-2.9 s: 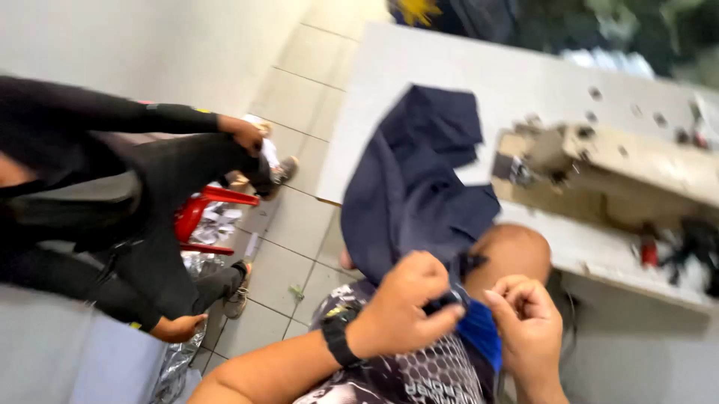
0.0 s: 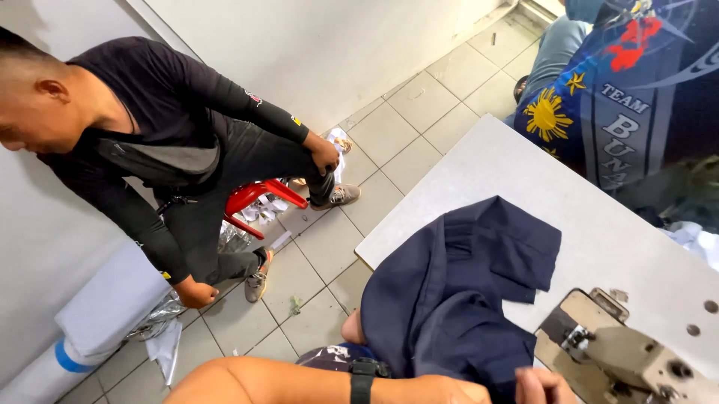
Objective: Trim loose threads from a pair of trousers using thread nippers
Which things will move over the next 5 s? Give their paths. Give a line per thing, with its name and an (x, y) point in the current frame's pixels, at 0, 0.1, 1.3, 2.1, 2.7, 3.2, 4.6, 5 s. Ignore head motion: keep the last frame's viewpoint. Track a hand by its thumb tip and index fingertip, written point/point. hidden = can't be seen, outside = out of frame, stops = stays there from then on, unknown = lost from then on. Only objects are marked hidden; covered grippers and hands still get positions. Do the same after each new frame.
navy blue trousers: (461, 297) (457, 308) outside outside outside outside (473, 392) (474, 388)
red thread nippers: hidden (521, 369) outside outside outside outside outside outside
right hand: (493, 371)/(488, 375) (482, 370)/(476, 372) outside outside outside outside outside outside

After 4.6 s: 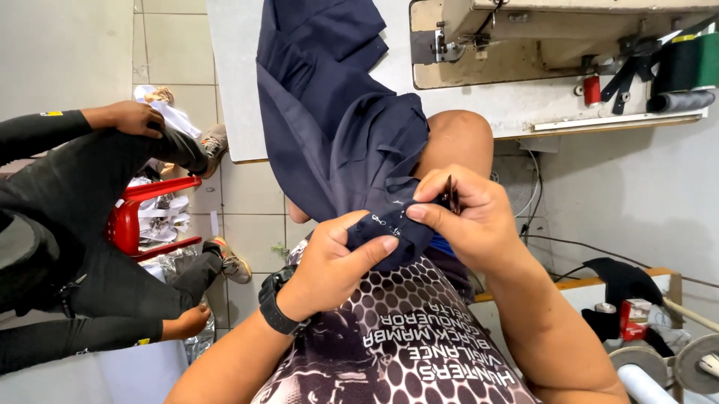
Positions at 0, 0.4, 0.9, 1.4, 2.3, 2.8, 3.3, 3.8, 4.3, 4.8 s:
red thread nippers: (452, 199) (412, 193) (460, 231) (411, 250) (412, 250) (408, 250) (452, 233) (443, 207) (455, 193) (440, 220)
left hand: (388, 240)/(384, 247) (398, 251)/(396, 245) (395, 256)/(401, 245) (400, 258)/(407, 247) (398, 256)/(406, 252) (401, 259)/(405, 260) (394, 257)/(393, 258) (385, 241)/(385, 242) (390, 251)/(394, 242) (394, 252)/(393, 241)
right hand: (409, 211)/(419, 204) (388, 209)/(386, 198) (438, 235)/(447, 199) (425, 256)/(421, 237) (431, 260)/(423, 243) (436, 263)/(417, 247) (415, 242)/(422, 193) (404, 217)/(414, 208) (415, 210)/(424, 195) (386, 215)/(386, 205)

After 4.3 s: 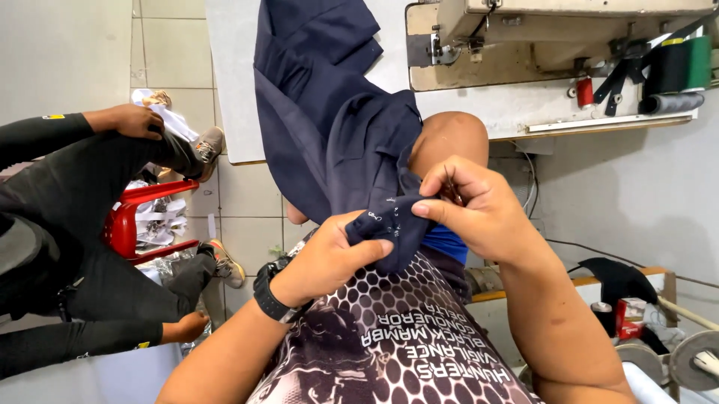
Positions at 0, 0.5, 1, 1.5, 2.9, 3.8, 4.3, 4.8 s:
navy blue trousers: (335, 128) (335, 122) (341, 120) (342, 123) (333, 138) (335, 145) stops
red thread nippers: (453, 191) (437, 216) (419, 247) (420, 250) hidden (455, 222) (463, 217) (491, 249)
left hand: (388, 249)/(393, 240) (393, 247)/(391, 237) (402, 251)/(403, 240) (405, 253)/(405, 236) (384, 281)/(383, 277) (377, 269)/(384, 261) (373, 255)/(389, 253) (370, 256)/(396, 253)
right hand: (413, 208)/(422, 193) (385, 213)/(385, 204) (426, 258)/(428, 236) (428, 261)/(430, 239) (406, 258)/(398, 252) (422, 241)/(425, 222) (431, 234)/(431, 219) (466, 256)/(467, 256)

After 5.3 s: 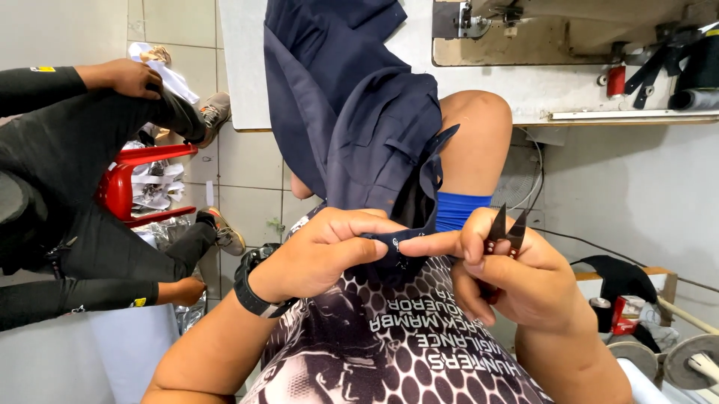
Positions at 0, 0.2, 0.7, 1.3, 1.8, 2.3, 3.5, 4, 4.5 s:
navy blue trousers: (353, 119) (352, 119) (351, 120) (351, 115) (353, 113) (351, 110) (355, 110) (355, 112) (352, 94)
red thread nippers: (502, 247) (501, 248) (498, 249) (468, 199) (464, 177) (441, 209) (439, 232) (434, 235) (420, 227)
left hand: (386, 246)/(414, 241) (386, 245)/(415, 241) (384, 246)/(411, 242) (394, 258)/(402, 247) (406, 254)/(401, 251) (398, 247)/(401, 233) (410, 233)/(386, 239) (410, 236)/(390, 240) (403, 227)/(377, 237)
right hand: (473, 257)/(479, 260) (471, 257)/(478, 262) (469, 258)/(474, 262) (428, 209)/(424, 198) (424, 188)/(421, 180) (411, 221)/(417, 220) (446, 246)/(448, 228) (444, 247)/(443, 231) (429, 240)/(426, 226)

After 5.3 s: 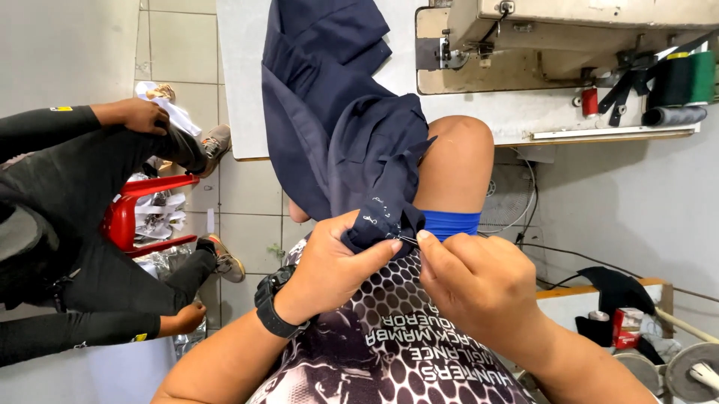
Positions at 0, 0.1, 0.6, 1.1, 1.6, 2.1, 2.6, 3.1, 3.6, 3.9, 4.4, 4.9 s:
navy blue trousers: (343, 128) (343, 128) (342, 128) (342, 132) (342, 130) (343, 130) (353, 122) (351, 110) (356, 118) (356, 123) (356, 127) (357, 129)
red thread nippers: (411, 240) (411, 240) (404, 243) (427, 206) (447, 173) (461, 180) (509, 126) (476, 96) stops
left hand: (396, 241)/(375, 252) (396, 242)/(377, 252) (400, 248)/(392, 251) (394, 249)/(398, 242) (390, 254)/(393, 241) (386, 232)/(385, 229) (359, 212)/(355, 236) (376, 207)/(377, 233) (392, 221)/(402, 241) (392, 229)/(401, 247) (393, 248)/(392, 237) (378, 253)/(365, 263)
right hand: (427, 249)/(423, 239) (426, 249)/(423, 239) (419, 261)/(415, 243) (422, 194)/(416, 205) (415, 158)/(432, 168) (436, 165)/(432, 177) (501, 129)/(503, 128) (440, 162)/(442, 155) (450, 207)/(444, 218) (410, 220)/(412, 221) (414, 230)/(410, 212) (409, 243)/(403, 239)

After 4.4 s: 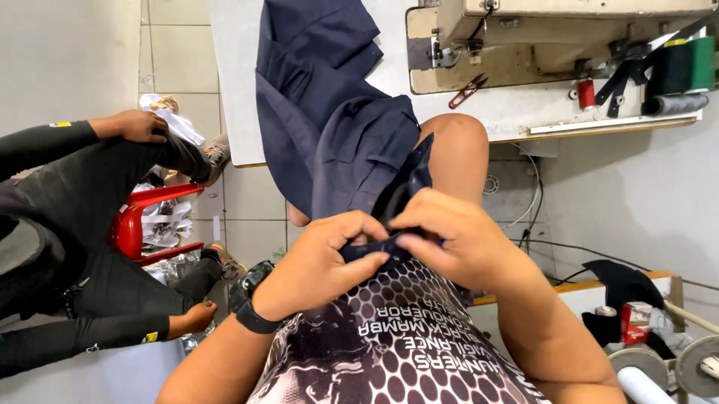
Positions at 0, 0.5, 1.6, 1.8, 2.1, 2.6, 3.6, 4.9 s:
navy blue trousers: (338, 130) (336, 133) (336, 139) (336, 140) (335, 138) (300, 142) (296, 150) (307, 144)
left hand: (380, 249)/(379, 238) (362, 255)/(352, 266) (374, 275)/(354, 289) (373, 280)/(352, 289) (380, 286)/(353, 294) (379, 253)/(372, 259) (374, 244)/(380, 238) (353, 249)/(340, 260)
right hand: (401, 231)/(396, 212) (391, 244)/(386, 240) (393, 268)/(414, 270) (394, 252)/(395, 252) (389, 267)/(390, 271) (419, 267)/(405, 232) (398, 238)/(390, 230) (379, 273)/(374, 264)

